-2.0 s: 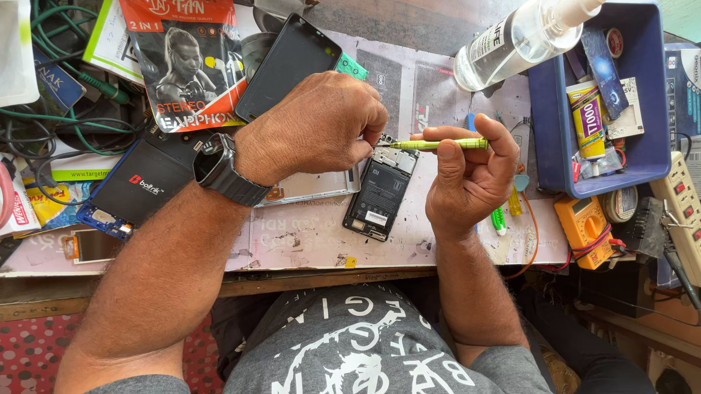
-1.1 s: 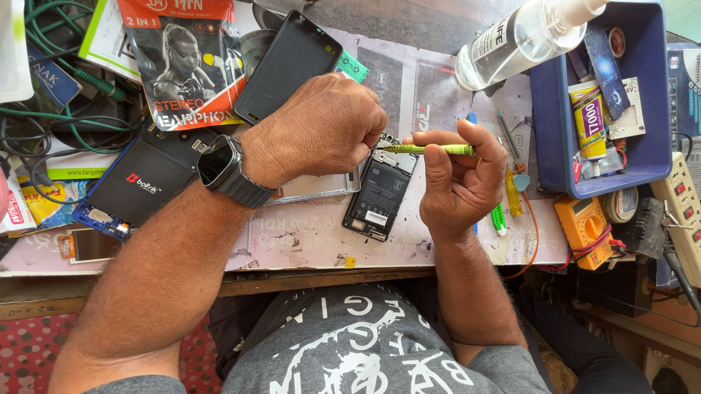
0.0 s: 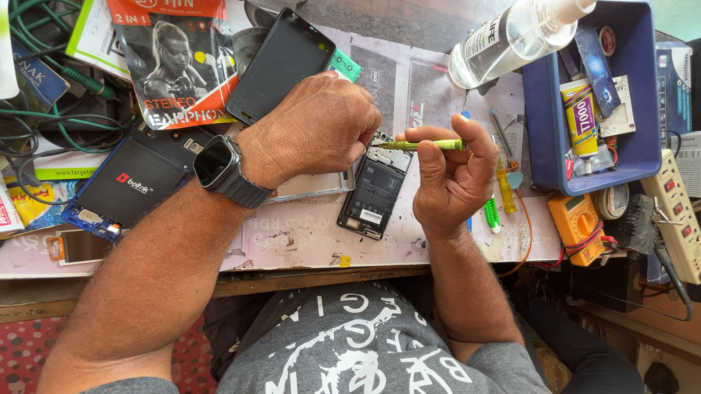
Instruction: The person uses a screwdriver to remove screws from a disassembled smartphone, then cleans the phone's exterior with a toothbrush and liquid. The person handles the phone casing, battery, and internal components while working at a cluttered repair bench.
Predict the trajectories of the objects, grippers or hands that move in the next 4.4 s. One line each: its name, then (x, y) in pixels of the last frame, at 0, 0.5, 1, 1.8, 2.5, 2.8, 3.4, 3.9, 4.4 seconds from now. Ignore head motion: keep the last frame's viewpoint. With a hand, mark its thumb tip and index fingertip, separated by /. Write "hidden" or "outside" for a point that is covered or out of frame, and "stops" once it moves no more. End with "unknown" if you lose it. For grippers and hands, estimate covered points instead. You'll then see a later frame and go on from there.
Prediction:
green precision screwdriver: (418, 146) (422, 148) (432, 148) (444, 147) (450, 148) (446, 147) (435, 143) stops
left hand: (356, 143)/(357, 142) (359, 139)/(360, 138) (366, 143)/(367, 141) (372, 143)/(373, 144) (379, 146)/(378, 142) (378, 149)/(377, 148) stops
right hand: (427, 147)/(458, 121) (429, 148)/(464, 123) (443, 150)/(482, 124) (460, 151)/(502, 132) (467, 152)/(505, 138) (463, 150)/(501, 137) (449, 145)/(486, 131) stops

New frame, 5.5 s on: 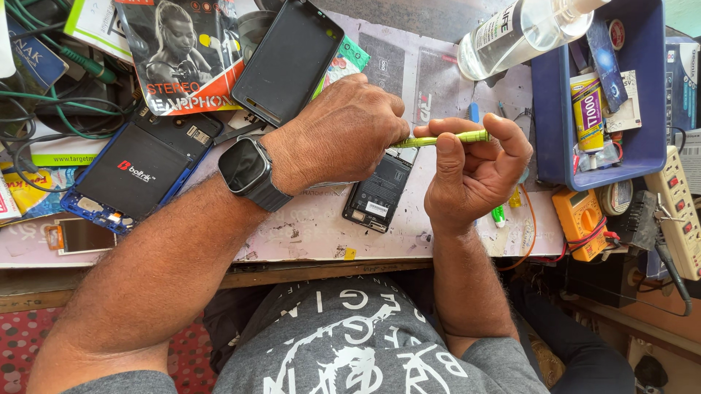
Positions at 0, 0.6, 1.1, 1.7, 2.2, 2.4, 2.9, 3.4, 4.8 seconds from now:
green precision screwdriver: (436, 140) (437, 144) (438, 149) (437, 148) (453, 129) (479, 123) (494, 138) (482, 141) (489, 159)
left hand: (381, 136)/(400, 140) (382, 140)/(384, 145) (383, 144)/(386, 146) (389, 153)/(393, 146) (400, 140)/(395, 137) (398, 136)/(395, 135) (413, 137)/(404, 130) (413, 134)/(405, 131) (370, 108)/(371, 108)
right hand: (447, 138)/(488, 122) (446, 142)/(486, 125) (440, 135)/(480, 118) (441, 143)/(470, 121) (465, 130)/(489, 100) (497, 125)/(522, 99) (507, 145)/(547, 123) (488, 145)/(529, 125) (503, 159)/(539, 146)

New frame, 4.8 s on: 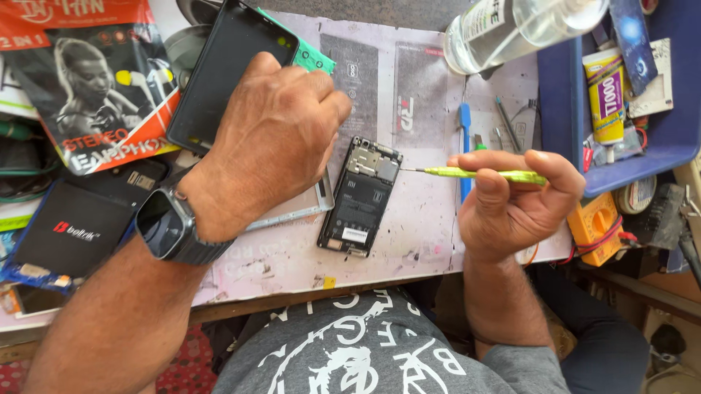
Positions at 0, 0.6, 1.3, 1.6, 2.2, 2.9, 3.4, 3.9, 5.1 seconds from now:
green precision screwdriver: (476, 174) (493, 168) (491, 162) (490, 161) (491, 165) (489, 168) (483, 172) (477, 172) (476, 173)
left hand: (331, 122)/(332, 124) (323, 114)/(324, 124) (326, 111)/(331, 116) (331, 108)/(335, 109) (331, 106)/(333, 110) (329, 105)/(332, 108) (322, 111)/(324, 115) (321, 111)/(321, 122) (319, 112)/(315, 126)
right hand: (492, 176)/(537, 156) (512, 168)/(555, 152) (507, 161)/(547, 149) (506, 161)/(546, 148) (506, 165)/(553, 147) (503, 168)/(552, 151) (500, 170)/(548, 154) (492, 170)/(534, 157) (494, 168)/(539, 153)

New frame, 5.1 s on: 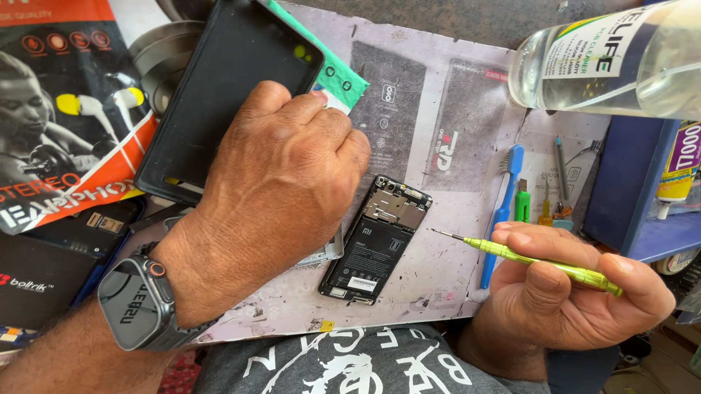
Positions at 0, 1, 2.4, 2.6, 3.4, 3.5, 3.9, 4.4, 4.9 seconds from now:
green precision screwdriver: (528, 259) (452, 279) (427, 253) (429, 253) (428, 251) (421, 256) (379, 281) (373, 291) (392, 286)
left hand: (341, 150)/(333, 167) (336, 163)/(327, 174) (341, 163)/(331, 172) (342, 162)/(331, 171) (343, 165)/(332, 171) (343, 165)/(332, 171) (344, 167)/(331, 174) (339, 165)/(330, 169) (337, 161)/(332, 168)
right hand: (556, 268)/(617, 257) (455, 287)/(528, 280) (430, 256)/(485, 247) (432, 255)/(487, 245) (429, 252)/(485, 243) (422, 258)/(477, 248) (379, 282)/(413, 282) (390, 299)/(426, 278) (399, 288)/(424, 267)

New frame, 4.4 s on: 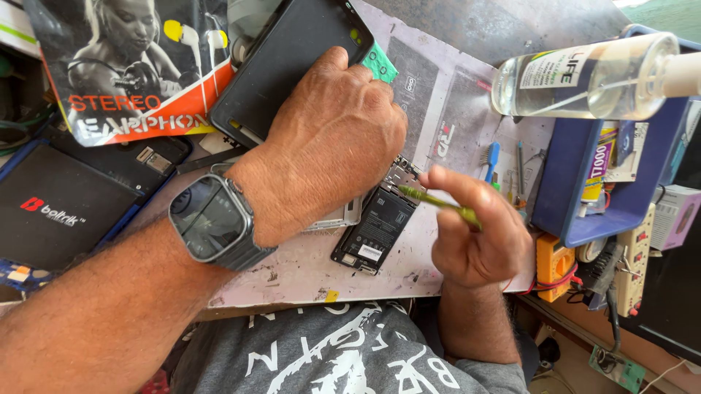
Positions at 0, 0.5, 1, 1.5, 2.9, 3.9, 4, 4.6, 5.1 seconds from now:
green precision screwdriver: (436, 201) (440, 207) (445, 211) (438, 217) (464, 207) (492, 177) (487, 184) stops
left hand: (381, 130)/(370, 135) (378, 128)/(370, 136) (377, 130)/(372, 132) (374, 128)/(372, 132) (379, 221)/(394, 124) (376, 183)/(381, 128) (369, 159)/(376, 138) (378, 136)/(378, 136) (378, 142)/(383, 128)
right hand: (445, 210)/(484, 178) (444, 211)/(470, 186) (449, 208)/(468, 182) (427, 217)/(461, 195) (438, 206)/(464, 183) (496, 178)/(532, 166) (496, 189)/(533, 174) (487, 186)/(520, 172) (480, 177)/(510, 168)

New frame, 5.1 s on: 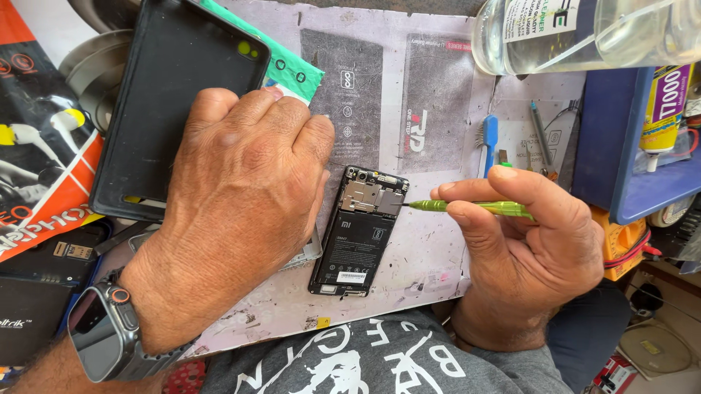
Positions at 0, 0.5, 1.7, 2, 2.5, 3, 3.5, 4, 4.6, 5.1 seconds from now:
green precision screwdriver: (466, 207) (482, 208) (485, 191) (483, 194) (480, 200) (470, 204) (462, 209) (459, 212) (460, 216) (456, 218)
left hand: (320, 167)/(319, 152) (331, 180)/(321, 148) (335, 180)/(332, 128) (334, 181)/(331, 133) (333, 179)/(330, 131) (331, 180)/(328, 133) (331, 183)/(327, 133) (330, 180)/(327, 133) (329, 183)/(327, 134) (331, 182)/(325, 139)
right hand: (457, 198)/(503, 177) (489, 212)/(533, 192) (472, 187)/(516, 166) (472, 190)/(518, 166) (469, 190)/(512, 169) (459, 192)/(497, 173) (454, 195)/(487, 169) (453, 196)/(484, 177) (452, 199)/(483, 181) (451, 202)/(482, 181)

